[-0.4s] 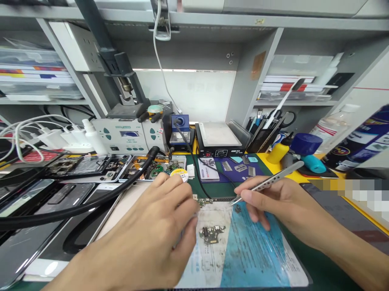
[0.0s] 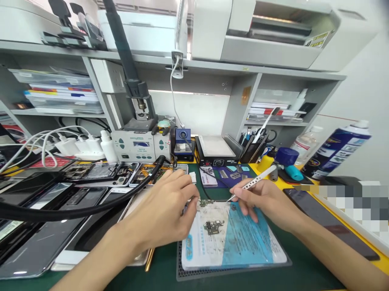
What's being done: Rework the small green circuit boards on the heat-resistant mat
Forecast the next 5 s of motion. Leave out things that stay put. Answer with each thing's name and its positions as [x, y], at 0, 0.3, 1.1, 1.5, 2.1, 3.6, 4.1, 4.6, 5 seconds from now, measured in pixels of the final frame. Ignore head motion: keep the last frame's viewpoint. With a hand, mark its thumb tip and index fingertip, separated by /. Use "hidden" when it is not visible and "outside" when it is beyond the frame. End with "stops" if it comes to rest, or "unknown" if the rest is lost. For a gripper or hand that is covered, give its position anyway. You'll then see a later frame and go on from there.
silver perforated tweezers: [253, 183] [244, 178] [240, 174] [241, 175] [241, 176] [233, 176] [237, 168] [246, 175] [244, 176]
blue-tipped metal clamp with small green circuit board: [204, 203] [201, 205] [196, 201] [198, 201] [209, 204] [214, 197] [208, 201] [204, 204] [206, 205]
left hand: [195, 197]/[195, 205] [192, 194]/[194, 201] [191, 201]/[194, 197] [191, 204]/[192, 203] [201, 213]/[205, 211] [214, 204]/[206, 203] [205, 199]/[202, 205] [201, 202]/[199, 211] [204, 209]/[204, 209]
right hand: [233, 189]/[236, 203] [222, 187]/[226, 204] [234, 172]/[235, 201] [232, 171]/[235, 198] [233, 173]/[239, 202] [221, 186]/[230, 194] [232, 167]/[230, 182] [240, 166]/[236, 186] [237, 167]/[233, 188]

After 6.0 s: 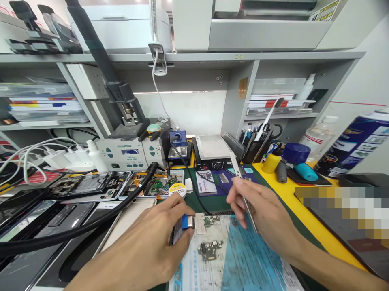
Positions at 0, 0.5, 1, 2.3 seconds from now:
left hand: [193, 228]/[203, 222] [190, 228]/[201, 218] [192, 255]/[198, 247] [193, 235]/[206, 218]

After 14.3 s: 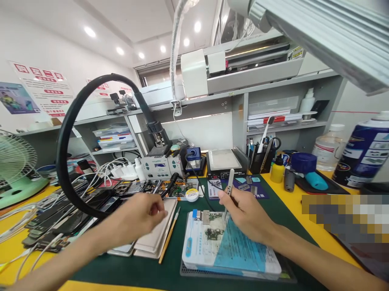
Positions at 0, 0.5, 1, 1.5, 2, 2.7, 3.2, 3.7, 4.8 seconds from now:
black L-shaped flex cable: hidden hidden hidden hidden hidden [195, 237] [194, 244] [194, 247] [210, 254]
left hand: [166, 211]/[159, 214] [173, 220]/[165, 227] [180, 226]/[180, 227] [176, 175]/[174, 173] [181, 204]/[175, 212] [197, 234]/[185, 239] [194, 243]/[180, 253] [194, 251]/[175, 256] outside/[212, 257]
right hand: [219, 192]/[234, 209] [219, 192]/[234, 209] [219, 192]/[233, 209] [218, 192]/[234, 209] [219, 191]/[232, 208] [219, 191]/[225, 208] [219, 191]/[230, 209] [219, 191]/[231, 210] [218, 192]/[233, 208]

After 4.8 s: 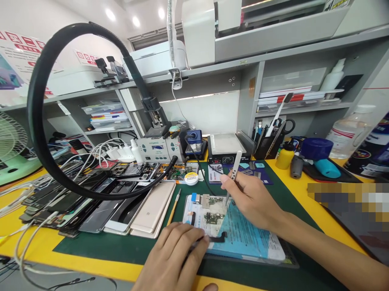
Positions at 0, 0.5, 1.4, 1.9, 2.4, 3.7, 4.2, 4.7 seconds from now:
silver perforated tweezers: [233, 178] [233, 177] [233, 177] [234, 176] [242, 167] [238, 185] [237, 183] [234, 184]
black L-shaped flex cable: [209, 238] [200, 238] stops
gold-handled precision knife: [174, 208] [174, 208] [163, 205] [150, 189] [159, 203] [177, 189] [179, 188] [178, 186]
left hand: [213, 282]/[211, 241] [172, 249]/[180, 241] [157, 221]/[153, 228] [146, 195]/[140, 198] [161, 200]/[157, 203] [190, 194]/[196, 204] [192, 189]/[198, 196] [190, 188]/[196, 195]
right hand: [221, 176]/[238, 193] [222, 176]/[240, 194] [222, 174]/[240, 193] [224, 173]/[228, 191] [231, 164]/[231, 184] [219, 185]/[229, 210] stops

